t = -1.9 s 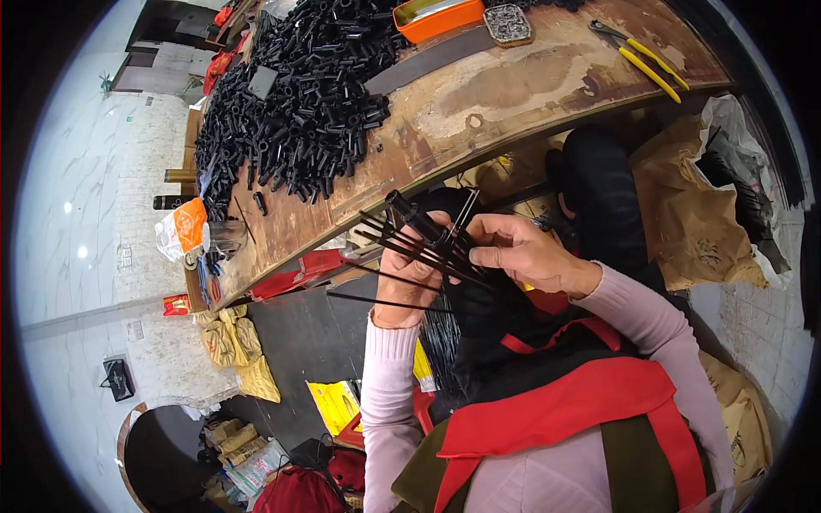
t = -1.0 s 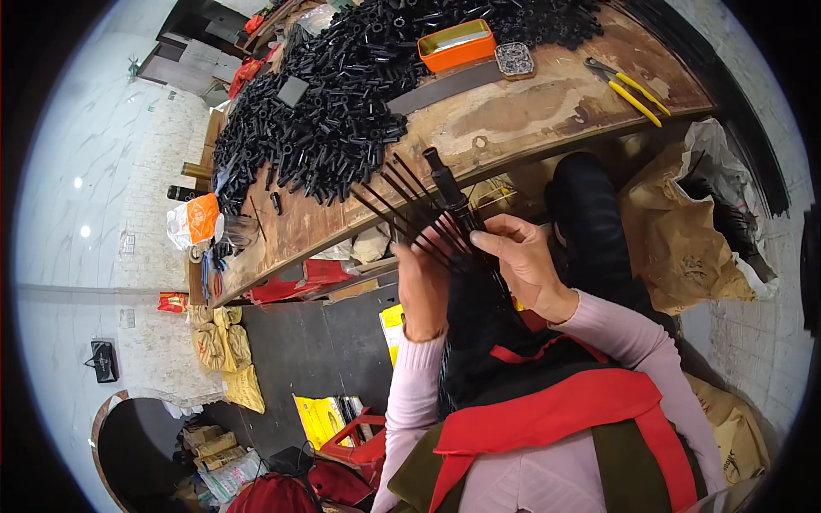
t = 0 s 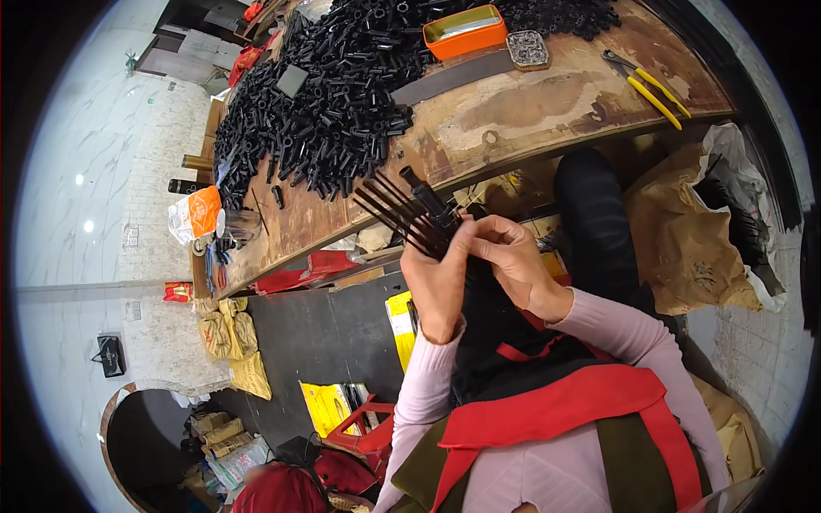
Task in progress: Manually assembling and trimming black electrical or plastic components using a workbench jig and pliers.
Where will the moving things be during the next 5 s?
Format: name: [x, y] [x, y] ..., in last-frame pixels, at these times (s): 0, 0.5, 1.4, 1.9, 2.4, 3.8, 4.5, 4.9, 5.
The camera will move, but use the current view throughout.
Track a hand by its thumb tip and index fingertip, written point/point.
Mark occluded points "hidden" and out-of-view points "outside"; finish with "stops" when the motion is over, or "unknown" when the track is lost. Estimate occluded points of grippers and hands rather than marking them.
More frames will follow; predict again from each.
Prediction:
black rib bundle with plastic tube hub: [440, 228] [441, 236] [450, 250] [466, 250] [480, 248] [491, 255] [484, 253] [481, 257] [491, 264]
yellow-handled pliers: [645, 85] [645, 85] [645, 85] [646, 81] [595, 244] [558, 248] [555, 274] [563, 278] [581, 294]
left hand: [466, 225]/[459, 216] [469, 231]/[462, 218] [476, 244]/[474, 231] [493, 261]/[488, 240] [522, 257]/[523, 240] [520, 265]/[528, 227] [508, 262]/[524, 228] [512, 270]/[526, 234] [516, 280]/[534, 243]
right hand: [468, 241]/[465, 231] [475, 235]/[472, 230] [482, 253]/[454, 249] [643, 97]/[654, 74] [591, 257]/[579, 249] [583, 266]/[578, 227] [573, 270]/[569, 269] [581, 306]/[570, 291] [594, 337]/[576, 322]

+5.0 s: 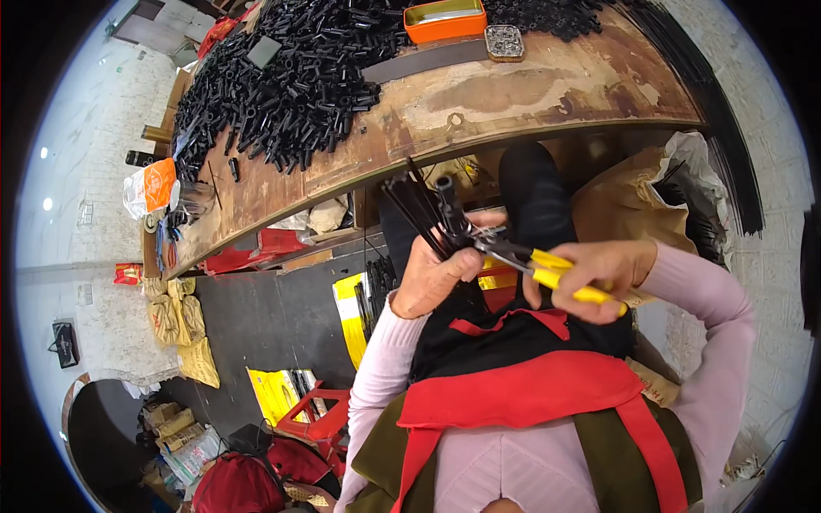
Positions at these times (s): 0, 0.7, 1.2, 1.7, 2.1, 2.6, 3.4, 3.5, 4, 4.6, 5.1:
black rib bundle with plastic tube hub: [452, 237] [435, 237] [450, 230] [435, 224] [440, 230] [447, 242] [450, 234] [456, 247] [457, 245] [453, 234] [452, 230]
yellow-handled pliers: [544, 267] [512, 246] [524, 240] [514, 228] [519, 218] [525, 256] [527, 250] [537, 270] [541, 263] [528, 224] [526, 247]
left hand: [477, 253]/[494, 221] [462, 247]/[470, 232] [481, 240]/[482, 231] [459, 226]/[459, 217] [468, 233]/[465, 235] [477, 249]/[471, 242] [477, 238]/[477, 196] [487, 255]/[489, 209] [496, 262]/[503, 226] [492, 244]/[494, 218] [494, 241]/[484, 224]
right hand: [553, 312]/[534, 300] [522, 262]/[544, 267] [531, 260]/[560, 268] [545, 238]/[506, 199] [549, 215]/[511, 176] [550, 281]/[541, 234] [560, 285]/[539, 252] [557, 310]/[544, 275] [568, 295]/[556, 260] [545, 246]/[537, 222] [529, 262]/[534, 267]

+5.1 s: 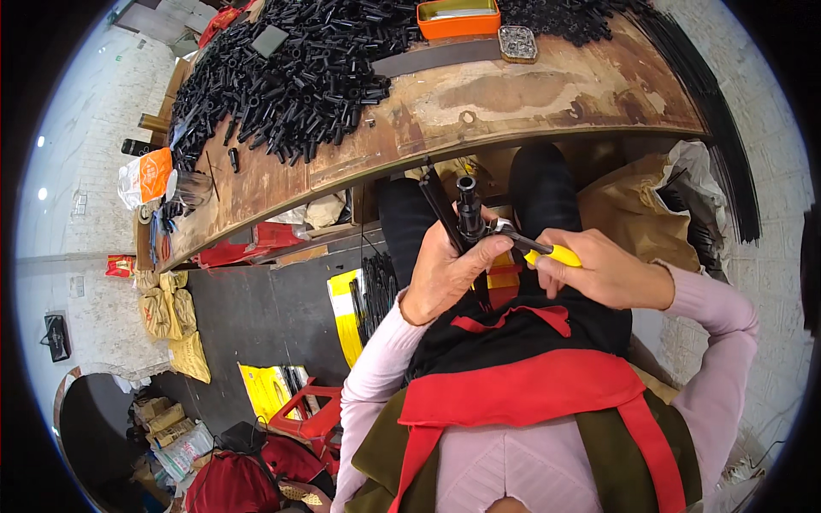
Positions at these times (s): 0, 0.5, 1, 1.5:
black rib bundle with plastic tube hub: [466, 231] [434, 210] [454, 217] [456, 231]
yellow-handled pliers: [545, 251] [558, 168] [519, 46] [532, 13]
left hand: [508, 243]/[497, 226] [479, 215]/[479, 195] [486, 221]/[485, 195] [485, 235]/[487, 211]
right hand: [541, 265]/[544, 270] [565, 170]/[562, 153] [532, 49]/[529, 43] [518, 23]/[525, 28]

